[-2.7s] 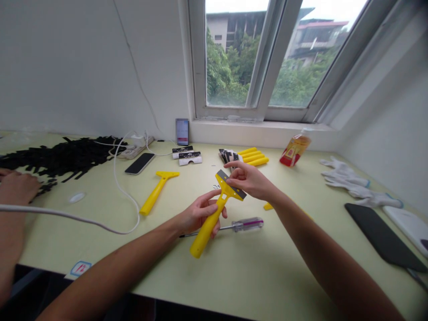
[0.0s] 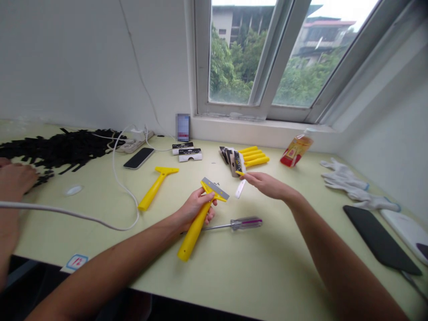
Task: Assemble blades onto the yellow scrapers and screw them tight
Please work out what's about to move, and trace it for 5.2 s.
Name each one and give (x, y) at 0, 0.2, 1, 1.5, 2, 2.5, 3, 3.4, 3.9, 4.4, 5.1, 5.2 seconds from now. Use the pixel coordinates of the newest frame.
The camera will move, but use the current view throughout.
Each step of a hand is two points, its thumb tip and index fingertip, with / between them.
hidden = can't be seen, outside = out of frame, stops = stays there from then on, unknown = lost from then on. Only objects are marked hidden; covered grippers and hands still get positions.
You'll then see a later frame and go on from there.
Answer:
yellow scraper handle: (197, 224) (198, 226) (198, 227) (197, 227) (196, 227) (187, 202) (187, 202) (188, 209) (189, 216) (186, 206) stops
steel scraper blade: (215, 188) (216, 189) (216, 186) (216, 184) (216, 185) (198, 168) (198, 170) (206, 177) (214, 184) (202, 175) (205, 176) (205, 176)
yellow plastic clamp plate: (246, 177) (234, 181) (215, 188) (214, 189) (213, 189) (196, 173) (195, 174) (203, 181) (210, 188) (200, 179) (203, 180) (203, 180)
left hand: (218, 192)/(216, 193) (219, 193)/(217, 193) (219, 194)/(217, 192) (217, 191)/(218, 192) (217, 190)/(217, 192) (200, 172)/(197, 177) (199, 173)/(197, 177) (206, 179)/(204, 183) (214, 188)/(212, 191) (204, 177)/(202, 181) (206, 180)/(205, 183) (207, 180)/(205, 183)
right hand: (246, 177)/(241, 182) (234, 184)/(227, 179) (220, 187)/(217, 185) (218, 187)/(217, 188) (218, 187)/(220, 179) (223, 179)/(219, 179) (220, 184)/(218, 185) (221, 178)/(221, 179) (218, 178)/(217, 179) (222, 184)/(219, 186) (218, 186)/(217, 188) (218, 186)/(217, 187)

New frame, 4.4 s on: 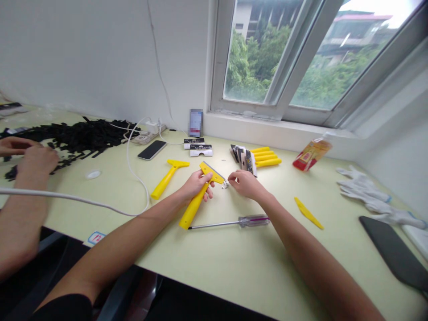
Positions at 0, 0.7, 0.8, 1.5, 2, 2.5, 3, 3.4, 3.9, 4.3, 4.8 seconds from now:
yellow scraper handle: (197, 199) (198, 202) (198, 202) (203, 213) (202, 214) (201, 213) (208, 189) (201, 192) (204, 199) (203, 205) (199, 206)
steel scraper blade: (214, 170) (217, 172) (217, 172) (225, 179) (232, 185) (231, 181) (230, 171) (227, 169) (222, 165) (219, 167) (217, 170)
yellow plastic clamp plate: (212, 174) (215, 176) (215, 176) (222, 184) (227, 187) (226, 184) (226, 175) (214, 171) (220, 170) (217, 173) (217, 176)
left hand: (216, 173)/(213, 177) (218, 175)/(216, 178) (219, 176)/(216, 179) (229, 183)/(226, 186) (231, 187)/(229, 187) (230, 184)/(228, 184) (220, 186)/(222, 169) (223, 179)/(217, 169) (223, 181)/(216, 185) (226, 183)/(217, 189) (223, 183)/(224, 187)
right hand: (231, 181)/(228, 183) (227, 183)/(226, 185) (228, 183)/(226, 184) (220, 177)/(219, 179) (218, 183)/(220, 172) (223, 182)/(221, 171) (231, 169)/(227, 169) (234, 182)/(233, 183) (230, 174)/(231, 177) (228, 176)/(231, 174) (222, 178)/(224, 171)

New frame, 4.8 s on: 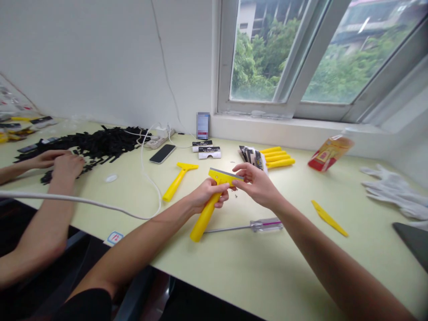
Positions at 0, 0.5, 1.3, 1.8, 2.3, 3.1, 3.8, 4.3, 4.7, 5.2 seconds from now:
yellow scraper handle: (209, 209) (210, 200) (216, 162) (213, 165) (214, 168) (212, 167) (212, 168) (210, 167) (208, 165) (211, 162)
yellow plastic clamp plate: (225, 178) (223, 171) (220, 138) (221, 139) (225, 142) (224, 141) (226, 142) (225, 141) (222, 139) (220, 133)
screwdriver with clear purple handle: (251, 226) (251, 226) (275, 185) (300, 141) (293, 144) (284, 151) (291, 146) (280, 149) (279, 148) (285, 145)
left hand: (232, 186)/(234, 190) (231, 176)/(231, 177) (227, 140)/(228, 139) (230, 142)/(229, 143) (233, 147)/(231, 147) (231, 145)/(231, 146) (233, 148)/(232, 148) (230, 148)/(230, 151) (229, 144)/(227, 147) (229, 138)/(225, 144)
right hand: (231, 181)/(233, 173) (240, 178)/(240, 171) unknown

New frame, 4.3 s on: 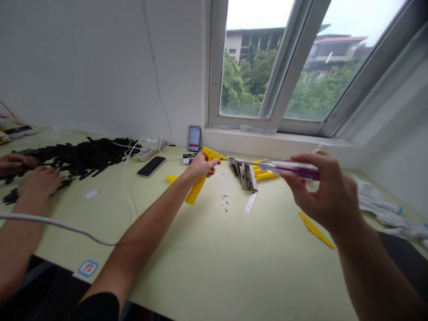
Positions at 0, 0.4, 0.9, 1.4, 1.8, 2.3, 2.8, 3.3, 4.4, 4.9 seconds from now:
yellow scraper handle: (199, 181) (198, 179) (200, 176) (199, 174) (199, 177) (199, 178) (201, 170) (199, 173) (196, 177) (193, 174)
yellow plastic clamp plate: (214, 154) (211, 152) (209, 147) (206, 145) (203, 144) (208, 146) (206, 143) (206, 143) (207, 148) (200, 149)
screwdriver with clear purple handle: (262, 165) (263, 163) (270, 160) (270, 155) (271, 157) (282, 157) (288, 148) (284, 150) (268, 159) (275, 159)
left hand: (219, 161)/(219, 164) (218, 157)/(216, 160) (217, 152)/(214, 158) (215, 150)/(211, 159) (215, 148)/(210, 158) (218, 152)/(210, 166) (217, 153)/(212, 159) (216, 151)/(211, 162) (213, 157)/(210, 162) (205, 155)/(203, 158)
right hand: (281, 175)/(291, 157) (282, 173)/(285, 162) (295, 167)/(294, 157) (291, 163)/(293, 151) (291, 165)/(291, 158) (303, 164)/(303, 158) (300, 163)/(302, 146) (311, 159)/(309, 149) (296, 166)/(301, 155) (299, 159)/(295, 157)

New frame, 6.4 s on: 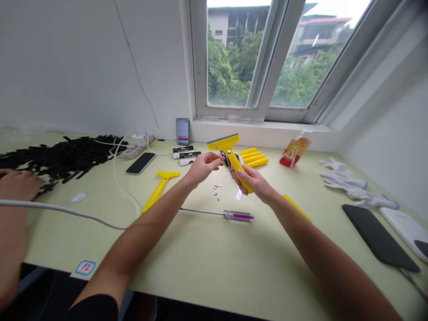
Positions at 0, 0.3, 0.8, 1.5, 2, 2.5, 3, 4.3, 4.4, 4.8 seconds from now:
yellow scraper handle: (235, 164) (243, 163) (250, 155) (257, 152) (255, 155) (236, 164) (246, 175) (226, 197) (224, 202) (222, 206)
steel scraper blade: (223, 138) (231, 139) (245, 126) (271, 118) (269, 132) (253, 131) (273, 143) (254, 166) (252, 167) hidden
yellow plastic clamp plate: (224, 144) (232, 144) (246, 132) (268, 125) (267, 137) (250, 136) (269, 149) (247, 165) (245, 166) hidden
black and white cardboard sleeve: (189, 158) (189, 158) (196, 155) (248, 181) (253, 176) (244, 173) (256, 193) (247, 183) (249, 186) (244, 180)
left hand: (220, 159)/(220, 160) (193, 163)/(193, 155) (194, 162)/(196, 149) (236, 181)/(247, 166) (239, 187)/(250, 174) (231, 178)/(242, 171) (241, 192)/(250, 189) (233, 185)/(246, 182) (234, 187)/(247, 184) (233, 183)/(244, 179)
right hand: (237, 170)/(234, 172) (241, 165)/(242, 171) (250, 159)/(248, 160) (252, 159)/(253, 155) (253, 155)/(251, 158) (241, 171)/(233, 161) (289, 142)/(274, 137) (252, 166)/(247, 155) (251, 167)/(246, 157) (252, 165)/(245, 159)

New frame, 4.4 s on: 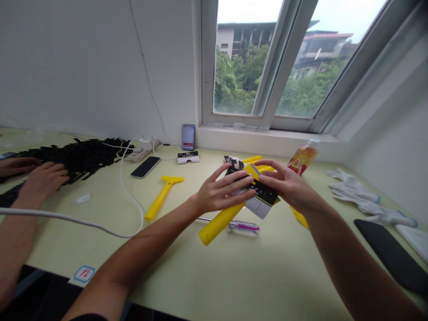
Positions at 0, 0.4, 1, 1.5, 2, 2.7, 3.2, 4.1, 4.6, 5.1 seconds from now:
yellow scraper handle: (231, 211) (229, 215) (257, 215) (246, 190) (268, 171) (262, 171) stops
black and white cardboard sleeve: (257, 195) (252, 189) (249, 181) (227, 174) (253, 173) (246, 174) stops
yellow scraper handle: (160, 198) (160, 198) (160, 198) (160, 198) (160, 198) (160, 198) (160, 198) (160, 198) (166, 196) (212, 194)
steel scraper blade: (246, 200) (246, 200) (246, 200) (246, 200) (246, 200) (246, 200) (250, 198) (257, 208) (259, 210) (264, 191)
left hand: (241, 195)/(254, 193) (240, 191)/(252, 188) (239, 189)/(253, 171) (231, 164)/(230, 165) (247, 168)/(251, 167) (244, 176)/(241, 172) (243, 176)/(241, 173) (188, 170)/(183, 170) (175, 192)/(171, 182) (224, 191)/(219, 184)
right hand: (259, 176)/(254, 165) (260, 174)/(252, 167) (261, 180)/(258, 159) (247, 193)/(242, 171) (273, 176)/(274, 168) (253, 184)/(252, 176) (255, 196)/(246, 197) (256, 209)/(250, 197) (259, 214)/(252, 197) (260, 191)/(259, 172)

